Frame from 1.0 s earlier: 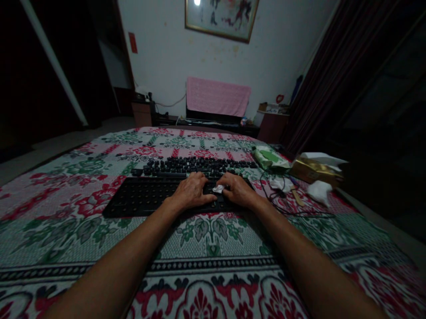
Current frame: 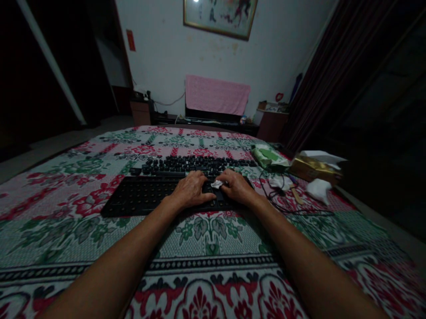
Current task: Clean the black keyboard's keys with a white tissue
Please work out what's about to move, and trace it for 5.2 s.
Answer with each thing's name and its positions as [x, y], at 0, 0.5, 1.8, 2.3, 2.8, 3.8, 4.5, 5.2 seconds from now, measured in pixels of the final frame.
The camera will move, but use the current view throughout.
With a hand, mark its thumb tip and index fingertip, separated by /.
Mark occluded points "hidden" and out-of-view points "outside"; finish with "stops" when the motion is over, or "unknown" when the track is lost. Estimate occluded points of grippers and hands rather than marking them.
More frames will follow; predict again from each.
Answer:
small crumpled white tissue: [217, 184] [234, 184] [222, 199] [223, 201] [242, 192] [223, 183] [215, 179] [211, 180]
left hand: [214, 196]/[208, 183] [214, 196]/[208, 183] [210, 192]/[208, 183] [209, 192]/[208, 183] [209, 191]/[207, 182] [209, 186]/[213, 179] [211, 181]/[215, 180] [206, 180]/[210, 180]
right hand: [224, 185]/[216, 182] [236, 185]/[233, 185] [228, 200]/[221, 198] [228, 200]/[222, 199] [243, 195]/[238, 195] [227, 187]/[221, 184] [214, 180]/[216, 179] [223, 185]/[217, 183]

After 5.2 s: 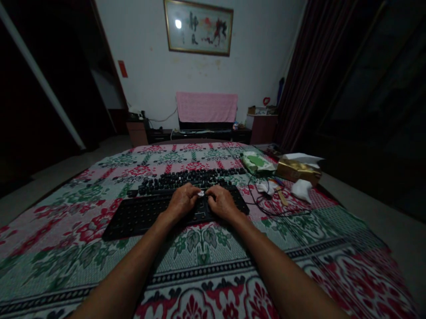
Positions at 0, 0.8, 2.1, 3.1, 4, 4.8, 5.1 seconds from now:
small crumpled white tissue: [201, 193] [201, 191] [188, 192] [187, 200] [198, 200] [197, 204] [197, 201]
left hand: [196, 194]/[200, 193] [199, 190]/[204, 189] [181, 190]/[188, 189] [182, 199]/[189, 198] [193, 201]/[199, 199] [191, 203]/[198, 202] [197, 203]/[205, 202]

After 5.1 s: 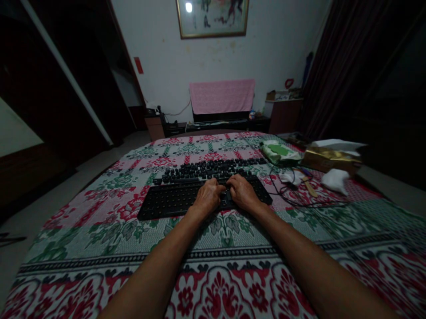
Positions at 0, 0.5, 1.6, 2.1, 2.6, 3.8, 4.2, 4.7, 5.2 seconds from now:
small crumpled white tissue: [217, 190] [218, 185] [215, 187] [220, 191] [216, 191] [209, 191] [218, 193] stops
left hand: [218, 192]/[225, 191] [212, 185]/[217, 182] [210, 185]/[216, 184] [214, 190]/[220, 189] [211, 190]/[217, 189] [208, 191]/[209, 190] [214, 191]/[218, 190] [216, 195]/[216, 194] [220, 194]/[222, 193]

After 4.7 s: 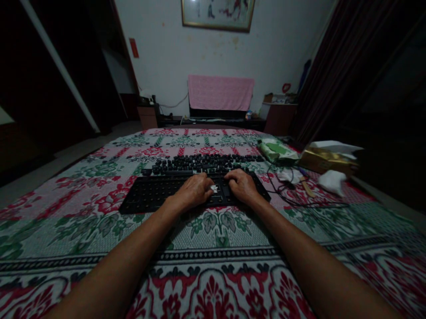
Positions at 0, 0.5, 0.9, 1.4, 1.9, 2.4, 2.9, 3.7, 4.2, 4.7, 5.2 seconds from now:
small crumpled white tissue: [214, 189] [216, 188] [218, 190] [220, 194] [220, 194] [219, 193] [216, 197] [205, 189] [205, 185] [204, 182] [202, 181]
left hand: [212, 190]/[212, 189] [217, 188]/[218, 188] [215, 190]/[217, 193] [215, 193]/[215, 198] [221, 200]/[219, 202] [210, 191]/[218, 192] [210, 194]/[215, 196] [203, 190]/[206, 191] [200, 184]/[205, 184] [199, 181]/[204, 180] [196, 179]/[201, 178]
right hand: [233, 180]/[224, 179] [233, 181]/[225, 179] [232, 181]/[224, 180] [232, 181]/[224, 180] [232, 181]/[224, 181] [232, 181]/[224, 180] [232, 181]/[224, 180] [219, 186]/[215, 184] stops

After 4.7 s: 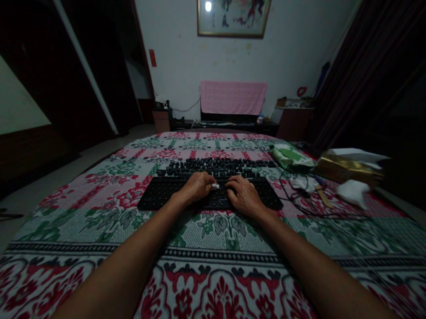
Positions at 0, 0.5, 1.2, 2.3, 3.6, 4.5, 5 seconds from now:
small crumpled white tissue: [215, 185] [213, 184] [206, 174] [197, 176] [186, 171] [192, 181] [198, 183]
left hand: [211, 184]/[215, 183] [207, 181]/[212, 181] [202, 173]/[207, 173] [194, 175]/[201, 175] [182, 172]/[190, 170] [188, 179]/[194, 180] [192, 184]/[198, 183]
right hand: [230, 190]/[226, 187] [230, 190]/[226, 187] [230, 190]/[226, 187] [220, 195]/[215, 188] stops

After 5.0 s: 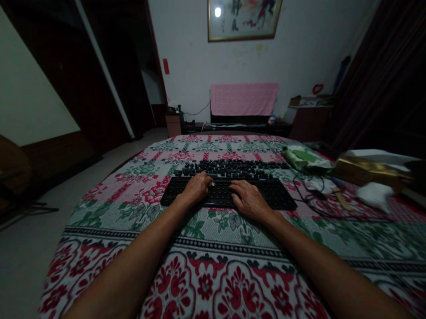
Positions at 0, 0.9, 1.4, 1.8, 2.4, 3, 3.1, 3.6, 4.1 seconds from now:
small crumpled white tissue: [212, 183] [217, 186] [219, 189] [208, 180] [213, 188] [217, 190] [221, 192] [219, 193] [224, 197]
left hand: [207, 184]/[212, 183] [211, 185]/[217, 186] [213, 187]/[219, 188] [203, 179]/[208, 178] [208, 185]/[213, 187] [213, 189]/[220, 190] [214, 190]/[222, 191] [215, 192]/[222, 193] [217, 195]/[224, 197]

